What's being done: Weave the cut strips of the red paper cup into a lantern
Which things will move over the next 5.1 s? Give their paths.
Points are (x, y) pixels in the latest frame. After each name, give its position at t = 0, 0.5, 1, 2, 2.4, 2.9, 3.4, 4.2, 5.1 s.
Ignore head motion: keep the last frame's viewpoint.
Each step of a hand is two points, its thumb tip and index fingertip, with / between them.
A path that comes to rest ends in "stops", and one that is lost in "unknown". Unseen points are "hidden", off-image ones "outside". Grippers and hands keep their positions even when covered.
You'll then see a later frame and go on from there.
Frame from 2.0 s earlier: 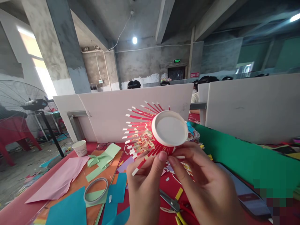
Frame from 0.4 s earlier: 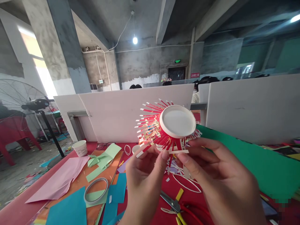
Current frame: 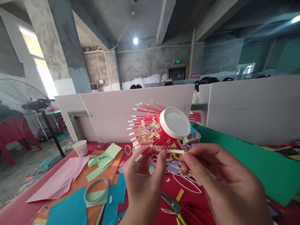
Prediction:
red paper cup cut into strips: (165, 129) (165, 130) (172, 131) (167, 130) (169, 130) (175, 128) (174, 126) (171, 129) (167, 133)
left hand: (164, 149)/(162, 151) (166, 151)/(163, 155) (166, 151)/(167, 156) (165, 151)/(164, 156) (172, 157)/(171, 159) (168, 154)/(168, 165) (157, 143)/(166, 152) (164, 148)/(172, 154) (177, 154)/(188, 160)
right hand: (181, 152)/(184, 149) (175, 157)/(176, 158) (169, 159)/(168, 160) (167, 158)/(171, 158) (170, 160)/(181, 151) (173, 157)/(174, 154) (176, 160)/(178, 155) (181, 154)/(182, 155) (179, 156)/(178, 164)

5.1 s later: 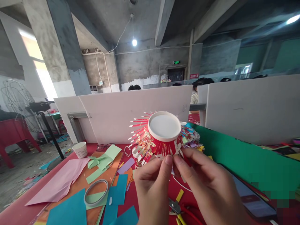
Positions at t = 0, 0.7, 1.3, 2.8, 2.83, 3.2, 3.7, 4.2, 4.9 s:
red paper cup cut into strips: (163, 136) (161, 134) (163, 131) (166, 130) (165, 131) (156, 132) (158, 130) (155, 131) (160, 135)
left hand: (172, 154)/(181, 160) (169, 153)/(170, 157) (164, 151)/(170, 146) (183, 165)/(170, 154) (184, 165)/(171, 154) (163, 149)/(165, 160) (167, 155)/(162, 172) (163, 151)/(164, 162) (164, 150)/(166, 163)
right hand: (173, 156)/(173, 164) (172, 158)/(172, 163) (165, 158)/(164, 157) (177, 154)/(175, 151) (176, 153)/(173, 151) (161, 164)/(163, 154) (169, 157)/(171, 166) (172, 160)/(171, 164) (174, 161)/(171, 160)

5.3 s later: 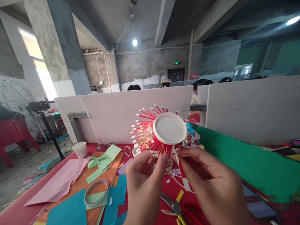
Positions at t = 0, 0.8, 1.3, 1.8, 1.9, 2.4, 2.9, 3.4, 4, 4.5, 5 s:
left hand: (169, 152)/(170, 164) (172, 157)/(167, 162) (161, 155)/(163, 161) (156, 154)/(160, 157) (161, 154)/(163, 159) (167, 151)/(165, 159) (167, 150)/(165, 159) (171, 150)/(171, 156) (174, 153)/(168, 165) (174, 153)/(175, 164) (173, 154)/(176, 164)
right hand: (177, 155)/(174, 156) (175, 157)/(173, 154) (168, 153)/(171, 145) (171, 156)/(174, 156) (168, 161)/(172, 160) (164, 161)/(167, 163) (169, 158)/(164, 159) (174, 162)/(172, 164) (176, 171)/(170, 171) (186, 164)/(184, 168) (176, 161)/(175, 164)

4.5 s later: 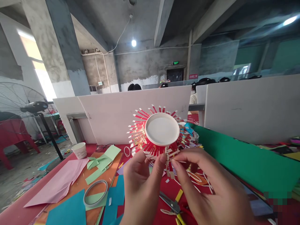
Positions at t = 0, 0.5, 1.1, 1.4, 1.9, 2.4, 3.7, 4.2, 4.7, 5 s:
left hand: (167, 151)/(168, 161) (166, 152)/(169, 161) (168, 156)/(169, 169) (168, 158)/(169, 160) (170, 159)/(169, 162) (163, 158)/(165, 157) (165, 160)/(163, 160) (162, 151)/(161, 165) (164, 153)/(162, 166) (163, 153)/(164, 165)
right hand: (178, 161)/(175, 165) (169, 158)/(167, 161) (169, 155)/(169, 156) (170, 156)/(169, 155) (172, 156)/(171, 154) (177, 154)/(175, 152) (175, 152)/(173, 155) (177, 160)/(177, 166) (175, 152)/(178, 156) (176, 157)/(177, 157)

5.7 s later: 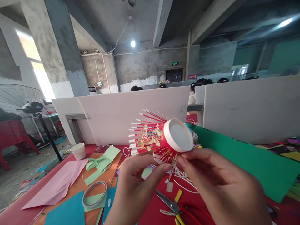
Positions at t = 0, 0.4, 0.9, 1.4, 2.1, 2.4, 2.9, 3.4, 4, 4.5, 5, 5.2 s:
red paper cup cut into strips: (165, 138) (163, 139) (166, 137) (167, 136) (162, 136) (165, 137) (176, 140) (167, 137) (164, 134) (161, 140) (155, 142) (155, 141)
left hand: (168, 163)/(167, 180) (170, 157)/(170, 172) (172, 160)/(174, 177) (174, 164)/(175, 169) (170, 164)/(166, 167) (176, 160)/(176, 161) (175, 161)/(176, 158) (175, 162)/(177, 164) (171, 165)/(172, 161) (175, 154)/(177, 153) (172, 152)/(171, 166) (170, 152)/(170, 168)
right hand: (181, 158)/(181, 160) (184, 170)/(184, 169) (183, 162)/(180, 164) (180, 163)/(179, 162) (192, 165)/(197, 165) (177, 166)/(184, 167) (180, 162)/(192, 136) (187, 158)/(190, 138) (186, 159)/(192, 138) (181, 159)/(195, 140) (178, 171)/(173, 170) (180, 171)/(176, 171)

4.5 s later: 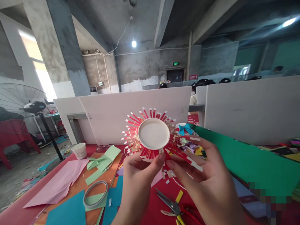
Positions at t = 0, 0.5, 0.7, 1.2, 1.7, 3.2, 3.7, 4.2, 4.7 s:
red paper cup cut into strips: (154, 137) (148, 140) (148, 139) (154, 136) (158, 137) (161, 136) (155, 134) (156, 137) (155, 138)
left hand: (165, 151)/(167, 150) (163, 149)/(162, 162) (162, 149)/(161, 164) (167, 154)/(167, 168) (170, 168)/(166, 162) (166, 164)/(170, 155) (158, 158)/(159, 159) (167, 158)/(165, 164) (166, 156)/(167, 155)
right hand: (171, 156)/(186, 138) (169, 167)/(164, 166) (170, 167)/(166, 167) (174, 160)/(171, 163) (168, 159)/(172, 163) (168, 162)/(168, 163) (175, 159)/(175, 158) (175, 167)/(171, 166) (174, 169)/(168, 170)

